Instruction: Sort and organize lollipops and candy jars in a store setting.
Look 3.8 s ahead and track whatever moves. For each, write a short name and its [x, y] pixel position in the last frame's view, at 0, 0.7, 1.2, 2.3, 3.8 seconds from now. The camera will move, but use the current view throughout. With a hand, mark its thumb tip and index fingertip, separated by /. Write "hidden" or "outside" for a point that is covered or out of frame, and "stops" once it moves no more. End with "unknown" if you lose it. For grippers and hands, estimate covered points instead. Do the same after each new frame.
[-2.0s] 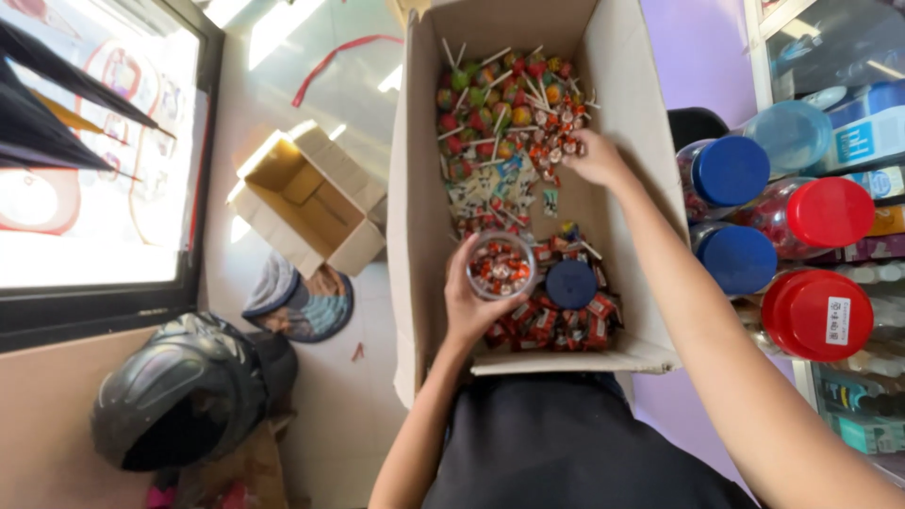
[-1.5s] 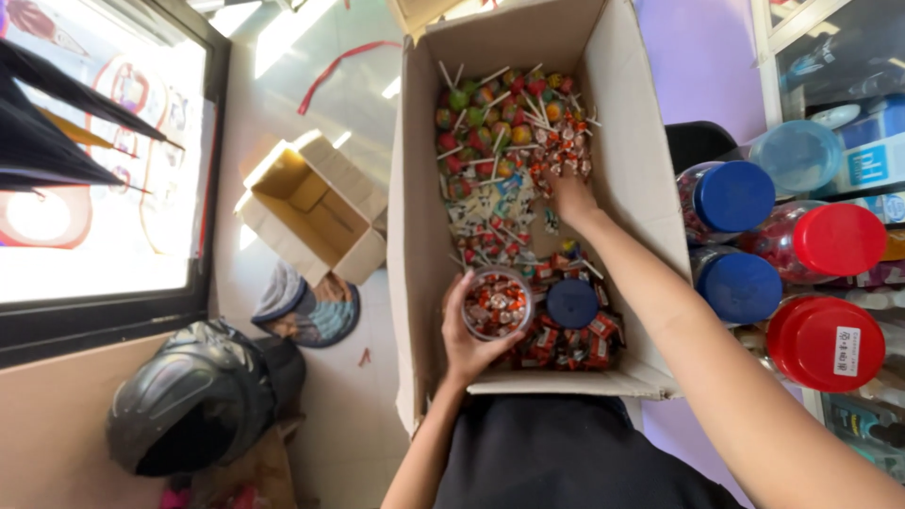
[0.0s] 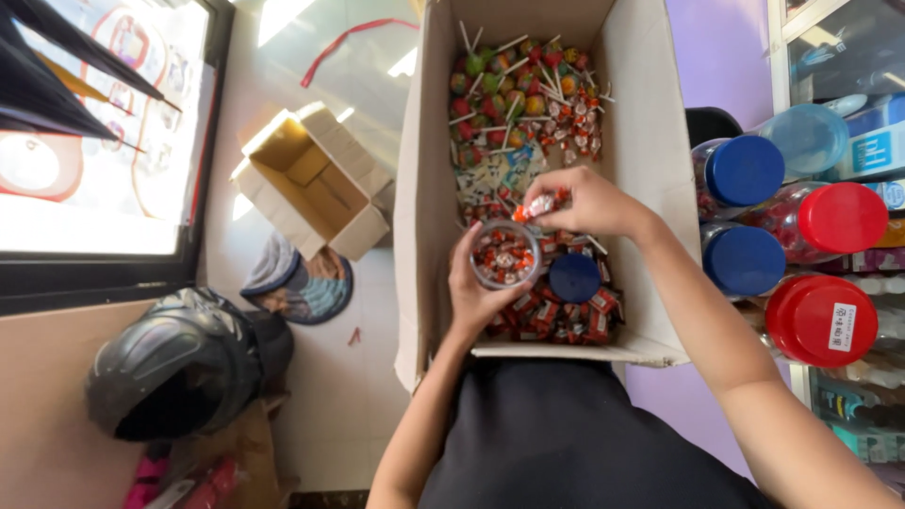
clear plastic candy jar: [503, 254] [511, 255] [507, 246] [491, 142] [486, 147]
handful of orange-and-silver candies: [539, 205] [523, 258] hidden hidden hidden
handful of orange-and-silver candies: hidden hidden hidden [573, 109] [506, 122]
left hand: [529, 282]/[476, 225] [536, 281]/[486, 223] [531, 267]/[480, 218] [518, 158]/[457, 111] [516, 166]/[456, 118]
right hand: [539, 225]/[529, 208] [525, 270]/[524, 244] [577, 153]/[578, 152] [560, 138]/[560, 104] [492, 136]/[488, 123]

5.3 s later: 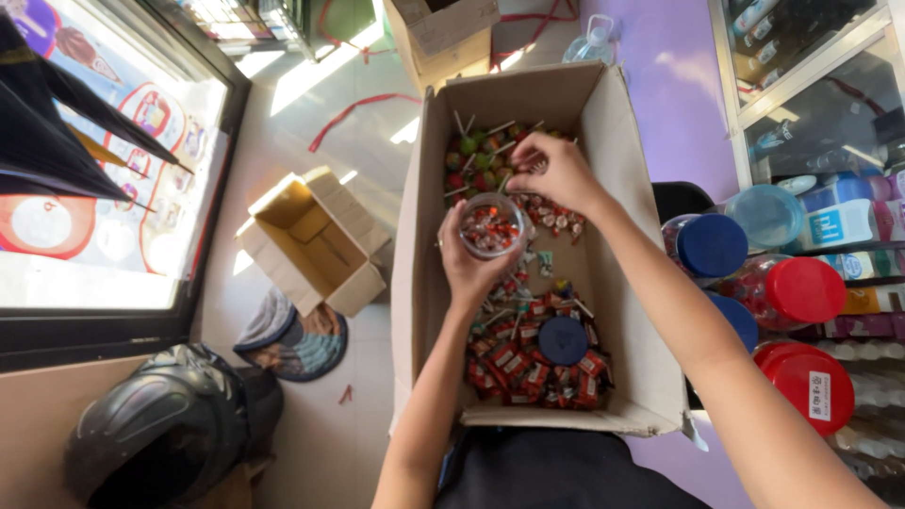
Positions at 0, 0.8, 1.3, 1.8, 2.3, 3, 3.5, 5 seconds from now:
clear plastic candy jar: [489, 226] [485, 226] [484, 225] [484, 227] [485, 228] [484, 230] [480, 228] [471, 224]
handful of orange-and-silver candies: hidden [551, 186] [556, 204] [582, 191] [524, 185] [512, 194] [509, 215] hidden
left hand: [515, 246]/[461, 203] [510, 248]/[455, 202] [512, 246]/[456, 201] [512, 248]/[457, 203] [511, 249]/[455, 205] [512, 251]/[456, 207] [509, 249]/[454, 205] [498, 245]/[438, 201]
right hand: [507, 191]/[513, 164] [525, 212]/[535, 180] [546, 210]/[545, 190] [565, 198]/[576, 191] [514, 198]/[515, 174] [500, 202]/[499, 183] [506, 222]/[488, 194] [538, 239]/[538, 214]

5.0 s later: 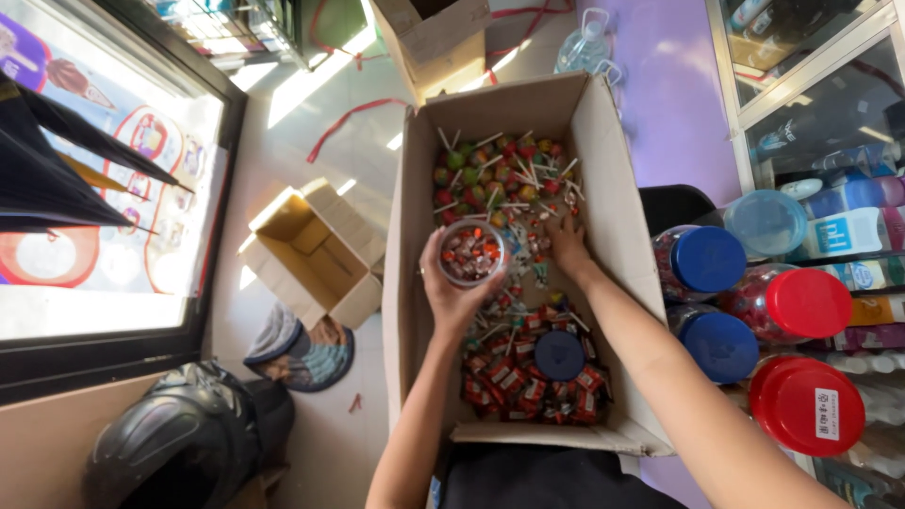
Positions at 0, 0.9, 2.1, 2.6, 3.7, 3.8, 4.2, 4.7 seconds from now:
handful of orange-and-silver candies: [556, 218] [535, 198] [500, 219] [487, 232] hidden hidden hidden hidden
handful of orange-and-silver candies: hidden hidden hidden hidden hidden hidden [539, 212] [544, 236]
right hand: [543, 250]/[542, 225] [521, 197]/[528, 187] [480, 224]/[488, 220] [473, 250]/[470, 250] [532, 243]/[529, 224] [528, 245]/[528, 213] [532, 240]/[525, 212] [536, 246]/[541, 234]

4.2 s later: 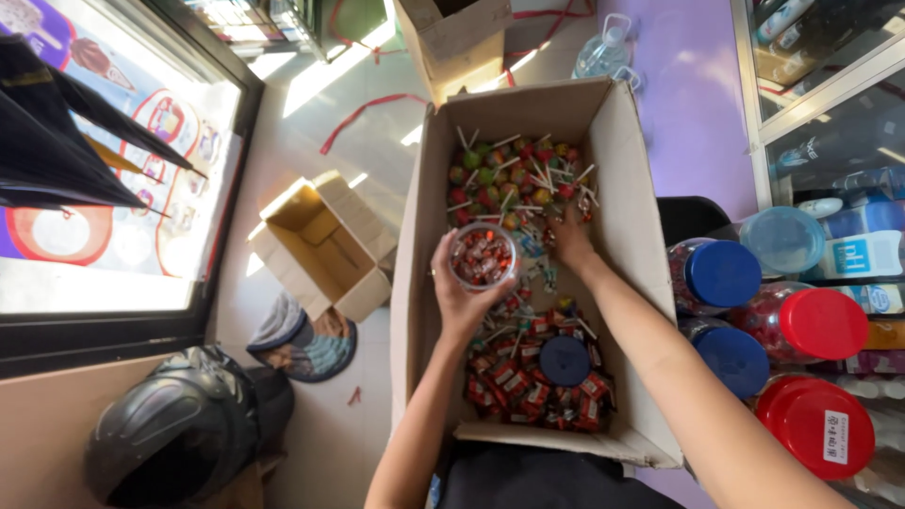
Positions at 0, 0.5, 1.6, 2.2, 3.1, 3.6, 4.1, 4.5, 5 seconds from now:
handful of orange-and-silver candies: [560, 216] [563, 241] [505, 237] [498, 240] hidden hidden hidden hidden hidden
right hand: [551, 245]/[545, 215] [555, 251]/[561, 239] [494, 245]/[496, 225] [488, 249]/[493, 228] [554, 187]/[555, 192] [585, 194]/[583, 194] [569, 234]/[570, 206] [565, 245]/[568, 226] [541, 220]/[536, 197]

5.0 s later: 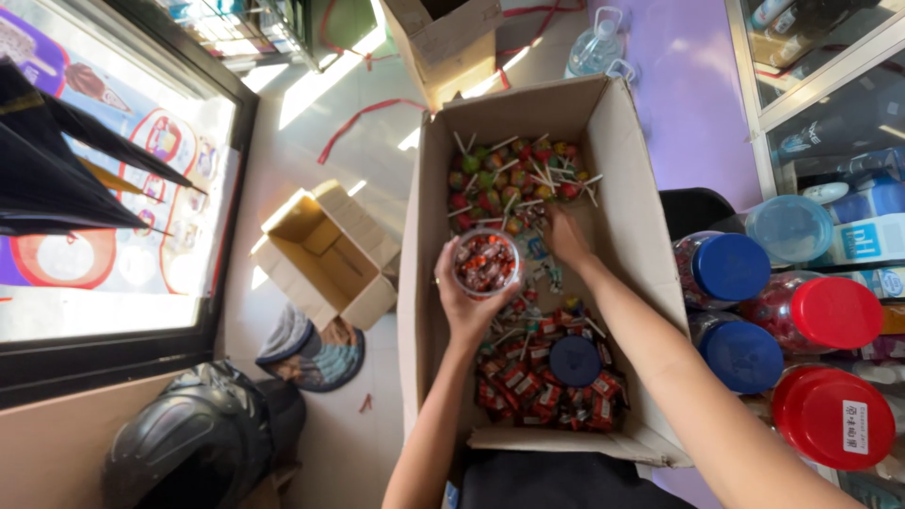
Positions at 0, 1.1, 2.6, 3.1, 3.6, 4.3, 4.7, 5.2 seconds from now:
handful of orange-and-silver candies: hidden hidden hidden hidden hidden [551, 210] [569, 218] [555, 210]
right hand: [548, 226]/[541, 203] [577, 165]/[590, 149] [524, 215]/[535, 197] [518, 219]/[531, 195] [511, 213]/[526, 192] [545, 224]/[546, 203] [560, 221]/[568, 212] [550, 219]/[553, 202]

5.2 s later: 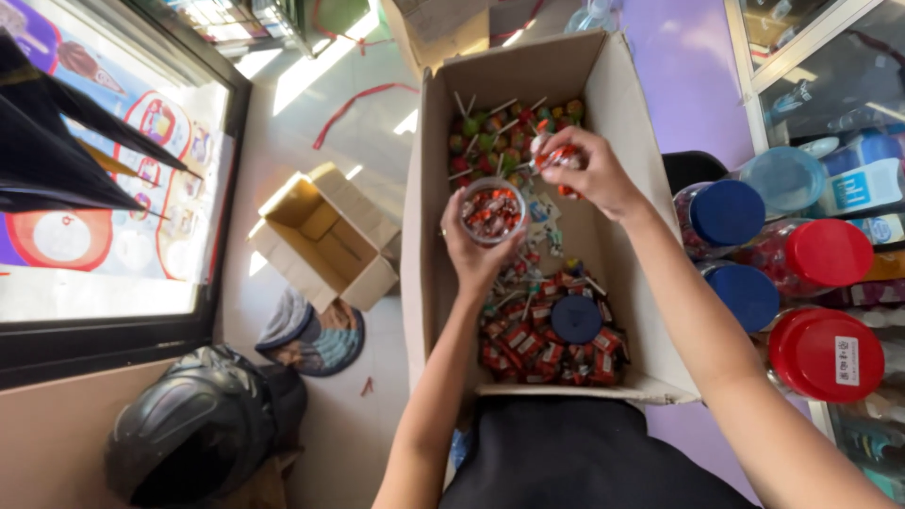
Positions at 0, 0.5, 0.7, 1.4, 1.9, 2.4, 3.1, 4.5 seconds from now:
clear plastic candy jar: [491, 211] [489, 213] [490, 215] [493, 213] [492, 213] [492, 214] [509, 227] [495, 226]
blue jar lid: [575, 318] [575, 318] [575, 318] [575, 318] [575, 318] [575, 318] [565, 298] [499, 221]
handful of orange-and-silver candies: [557, 158] [526, 184] [520, 184] [517, 169] [506, 172] hidden hidden hidden
left hand: [523, 232]/[457, 190] [520, 233]/[456, 192] [520, 232]/[460, 193] [523, 233]/[460, 193] [523, 232]/[461, 192] [521, 233]/[458, 194] [532, 250]/[486, 199] [533, 254]/[468, 185]
right hand: [552, 168]/[554, 150] [504, 200]/[508, 183] [503, 194]/[498, 183] [506, 183]/[510, 173] [502, 190]/[489, 151] [543, 220]/[542, 216] [574, 324]/[556, 269] [512, 258]/[479, 204]

